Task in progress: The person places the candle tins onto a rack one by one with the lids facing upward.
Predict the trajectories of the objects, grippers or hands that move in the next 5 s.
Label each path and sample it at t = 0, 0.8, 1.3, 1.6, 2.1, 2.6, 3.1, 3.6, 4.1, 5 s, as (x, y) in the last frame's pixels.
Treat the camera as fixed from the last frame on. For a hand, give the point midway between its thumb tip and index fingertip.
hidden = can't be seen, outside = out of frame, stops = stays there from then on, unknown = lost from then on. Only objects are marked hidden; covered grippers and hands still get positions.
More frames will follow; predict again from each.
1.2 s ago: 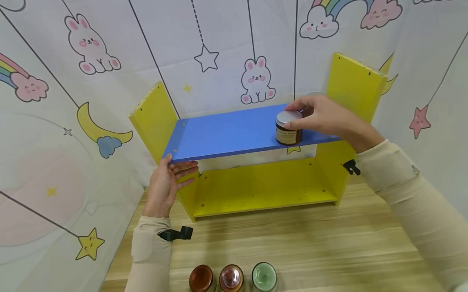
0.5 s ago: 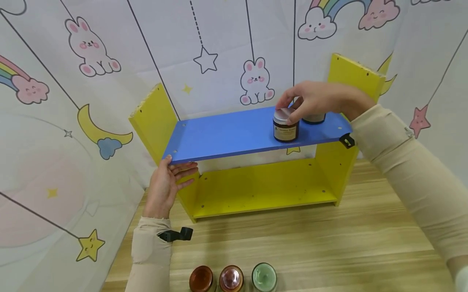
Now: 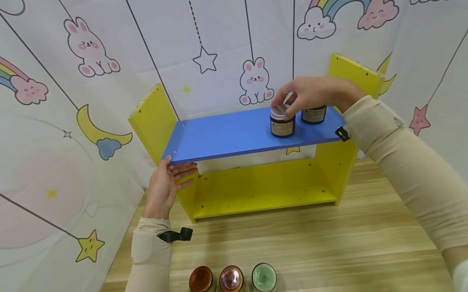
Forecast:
right hand: (274, 114) (271, 109) (270, 107) (269, 100) (279, 98) (281, 147) (276, 196) (273, 228) (274, 249) (272, 262)

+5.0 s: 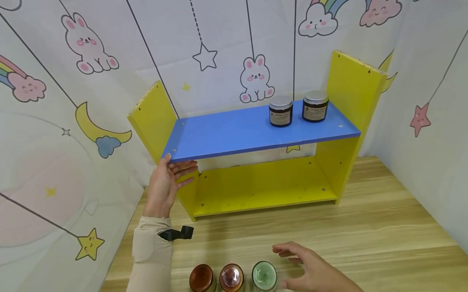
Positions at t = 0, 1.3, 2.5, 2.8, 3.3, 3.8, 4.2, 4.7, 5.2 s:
green candle jar with black lid: (264, 277) (264, 277) (265, 277) (265, 277) (265, 277) (266, 276) (270, 274) (274, 273) (279, 271)
right hand: (272, 260) (260, 270) (256, 271) (256, 271) (256, 272) (258, 271) (263, 270) (269, 268) (274, 264)

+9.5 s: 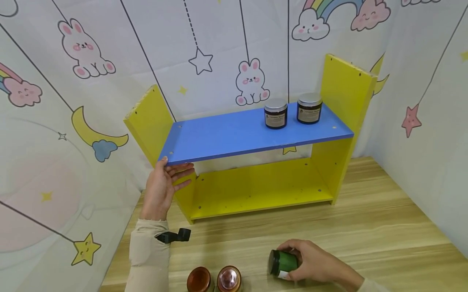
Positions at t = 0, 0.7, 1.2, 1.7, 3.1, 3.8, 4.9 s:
right hand: (276, 259) (279, 261) (279, 262) (281, 261) (277, 263) (280, 261) (285, 258)

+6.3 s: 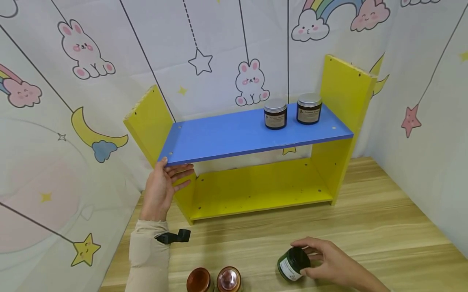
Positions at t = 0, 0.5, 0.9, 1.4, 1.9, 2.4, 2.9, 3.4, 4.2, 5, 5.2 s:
green candle jar with black lid: (294, 264) (295, 264) (295, 263) (296, 262) (298, 260) (300, 257) (300, 254) (298, 249) (298, 237) (295, 221) (294, 218)
right hand: (291, 256) (292, 257) (291, 256) (292, 254) (294, 251) (293, 247) (292, 244) (291, 241) (292, 230) (289, 216) (289, 214)

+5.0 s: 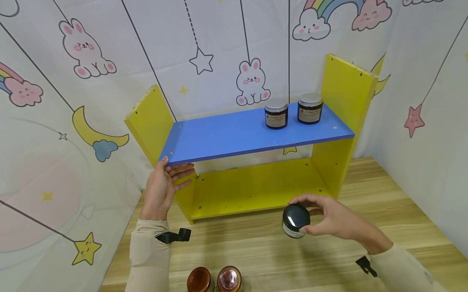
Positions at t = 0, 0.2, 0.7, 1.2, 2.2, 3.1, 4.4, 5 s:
green candle jar with black lid: (295, 221) (295, 218) (294, 210) (294, 207) (289, 190) (282, 176) (266, 147) (257, 139)
right hand: (290, 216) (289, 213) (287, 206) (289, 203) (284, 186) (276, 172) (261, 142) (251, 133)

